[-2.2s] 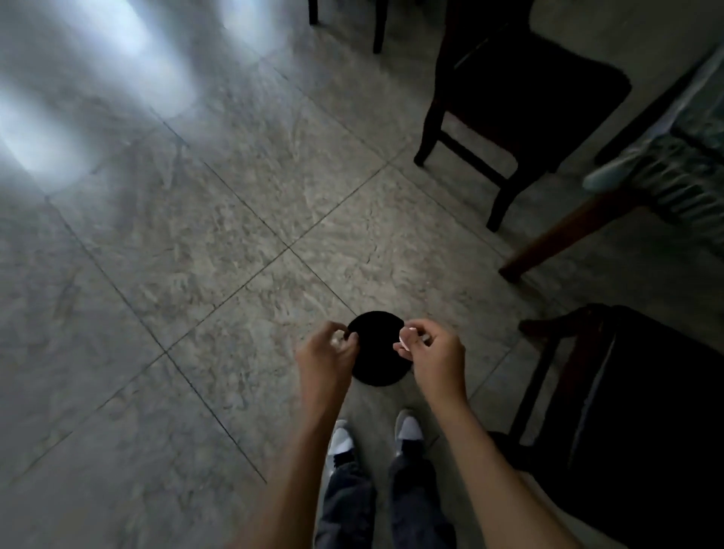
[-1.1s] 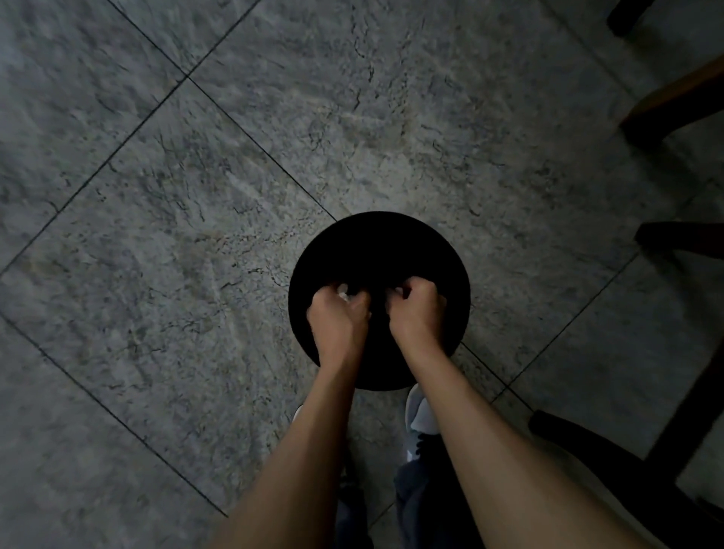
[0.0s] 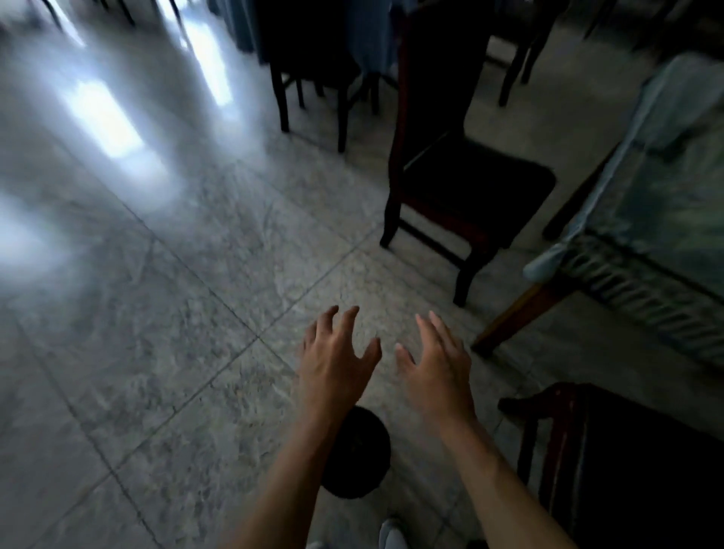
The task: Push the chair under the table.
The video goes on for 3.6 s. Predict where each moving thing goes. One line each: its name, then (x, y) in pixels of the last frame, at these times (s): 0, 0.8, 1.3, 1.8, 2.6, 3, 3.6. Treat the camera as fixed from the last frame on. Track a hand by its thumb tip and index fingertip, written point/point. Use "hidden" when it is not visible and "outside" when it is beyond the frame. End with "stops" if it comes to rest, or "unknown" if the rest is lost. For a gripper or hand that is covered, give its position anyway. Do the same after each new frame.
left hand: (379, 336)/(352, 305) outside outside outside outside outside outside
right hand: (399, 345)/(421, 312) outside outside outside outside outside outside

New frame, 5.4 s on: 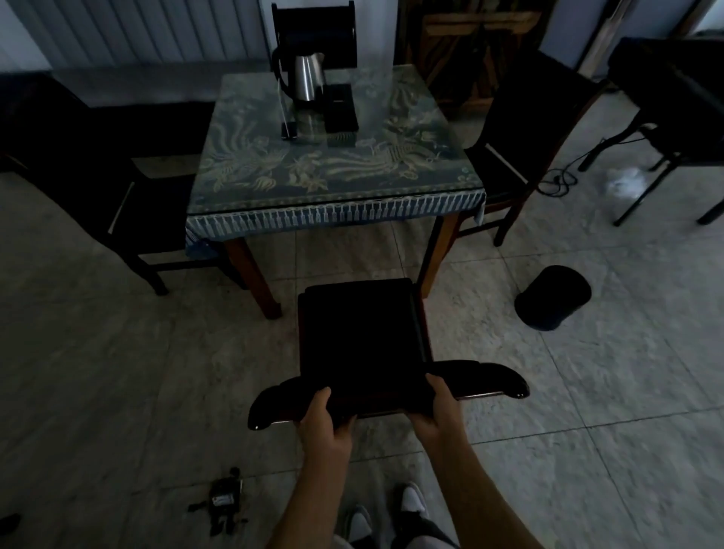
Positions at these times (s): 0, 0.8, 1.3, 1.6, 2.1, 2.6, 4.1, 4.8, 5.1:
dark wooden chair: (366, 353) (363, 307) (361, 276) (360, 271) (363, 264) (353, 282) stops
left hand: (324, 379)/(326, 385) (327, 312)/(324, 312) (326, 266)/(318, 274) (325, 257)/(320, 265) (332, 256)/(327, 269) (352, 211)/(330, 197) outside outside outside
right hand: (421, 378)/(419, 374) (403, 304)/(406, 304) (396, 258)/(400, 258) (394, 249)/(396, 253) (395, 250)/(397, 258) (385, 210)/(394, 193) outside outside outside

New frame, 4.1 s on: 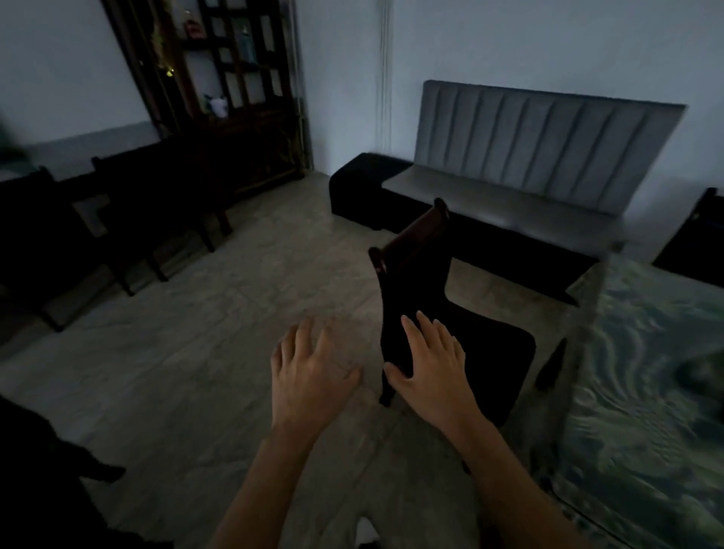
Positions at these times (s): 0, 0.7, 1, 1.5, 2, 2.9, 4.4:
left hand: (358, 369)/(331, 322) (329, 210)/(313, 187) (326, 181)/(316, 164) (366, 159)/(366, 143) (429, 160)/(438, 146) (451, 190)/(477, 187) (433, 224)/(433, 229)
right hand: (386, 361)/(407, 315) (342, 218)/(357, 198) (338, 191)/(355, 176) (376, 171)/(396, 160) (433, 176)/(456, 174) (438, 212)/(450, 221) (409, 249)/(411, 254)

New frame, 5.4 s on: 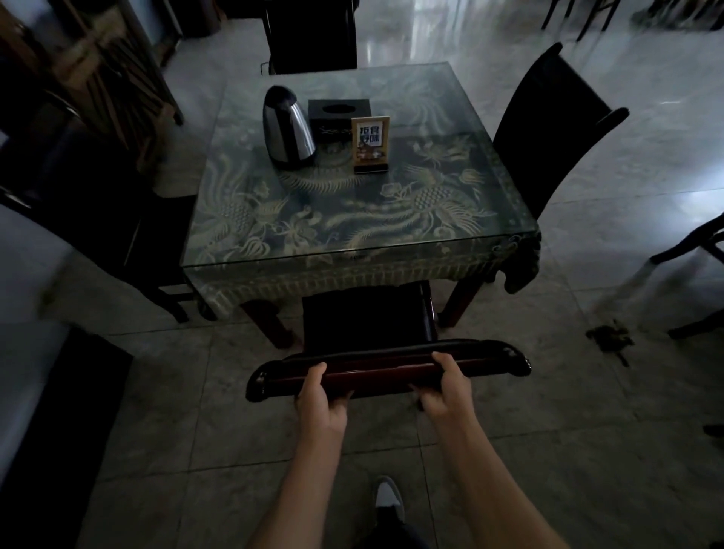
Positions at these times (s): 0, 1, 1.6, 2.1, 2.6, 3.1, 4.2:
dark wooden chair: (373, 345) (379, 331) (358, 343) stops
left hand: (329, 363)/(324, 362) (331, 336)/(325, 339) (346, 354)/(343, 376) (322, 294)/(287, 248) (109, 271)/(67, 235) outside outside
right hand: (427, 356)/(428, 353) (424, 332)/(431, 333) (414, 361)/(420, 377) (378, 284)/(393, 241) (158, 258)/(170, 209) outside outside

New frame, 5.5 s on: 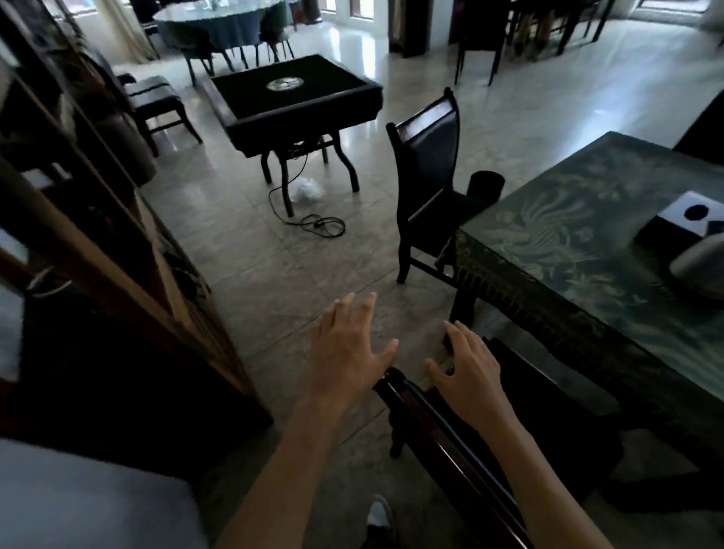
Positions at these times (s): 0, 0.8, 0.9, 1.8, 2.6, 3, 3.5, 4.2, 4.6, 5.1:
dark wooden chair: (498, 441) (498, 441) (498, 441) (488, 448) (504, 431) (528, 411) (545, 396) (545, 396) (528, 394) (528, 394)
left hand: (395, 338)/(369, 291) (486, 350)/(480, 300) (487, 355)/(485, 303) (428, 398)/(422, 404) (450, 393)/(450, 391) (487, 369)/(481, 368) (518, 346)/(511, 344) (518, 345)/(508, 351) (548, 348)/(541, 325) (521, 308)/(519, 258)
right hand: (425, 360)/(448, 321) (573, 421)/(637, 413) (578, 440)/(647, 434) outside (532, 482)/(539, 482) (572, 449)/(580, 456) (602, 415)/(617, 422) (611, 427)/(587, 426) (637, 404)/(635, 407) (579, 338)/(636, 314)

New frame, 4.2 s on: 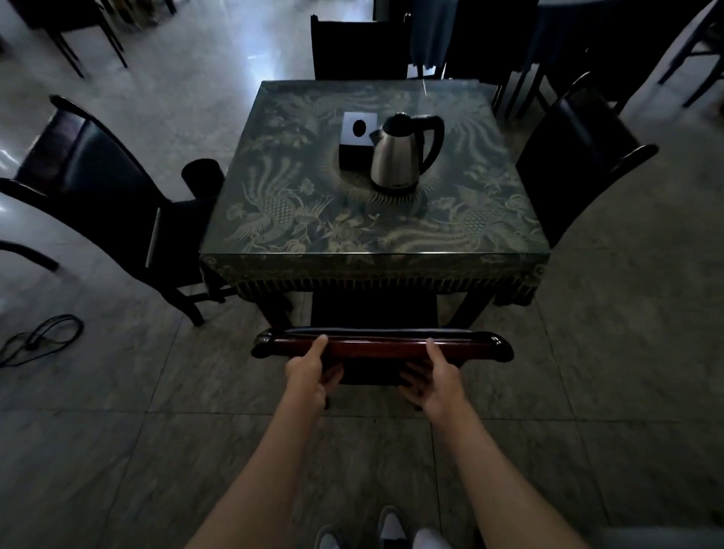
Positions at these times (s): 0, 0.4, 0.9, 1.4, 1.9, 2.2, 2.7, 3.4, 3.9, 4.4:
dark wooden chair: (376, 340) (365, 350) stops
left hand: (328, 338)/(326, 344) (346, 337)/(329, 317) (297, 338)/(258, 287) (79, 295)/(41, 262) outside outside outside outside (17, 51)/(34, 33) (36, 61)/(64, 48)
right hand: (423, 343)/(412, 352) (425, 329)/(425, 331) (358, 319)/(378, 266) (136, 281)/(156, 232) outside outside outside outside (43, 77)/(72, 74) (35, 81)/(55, 84)

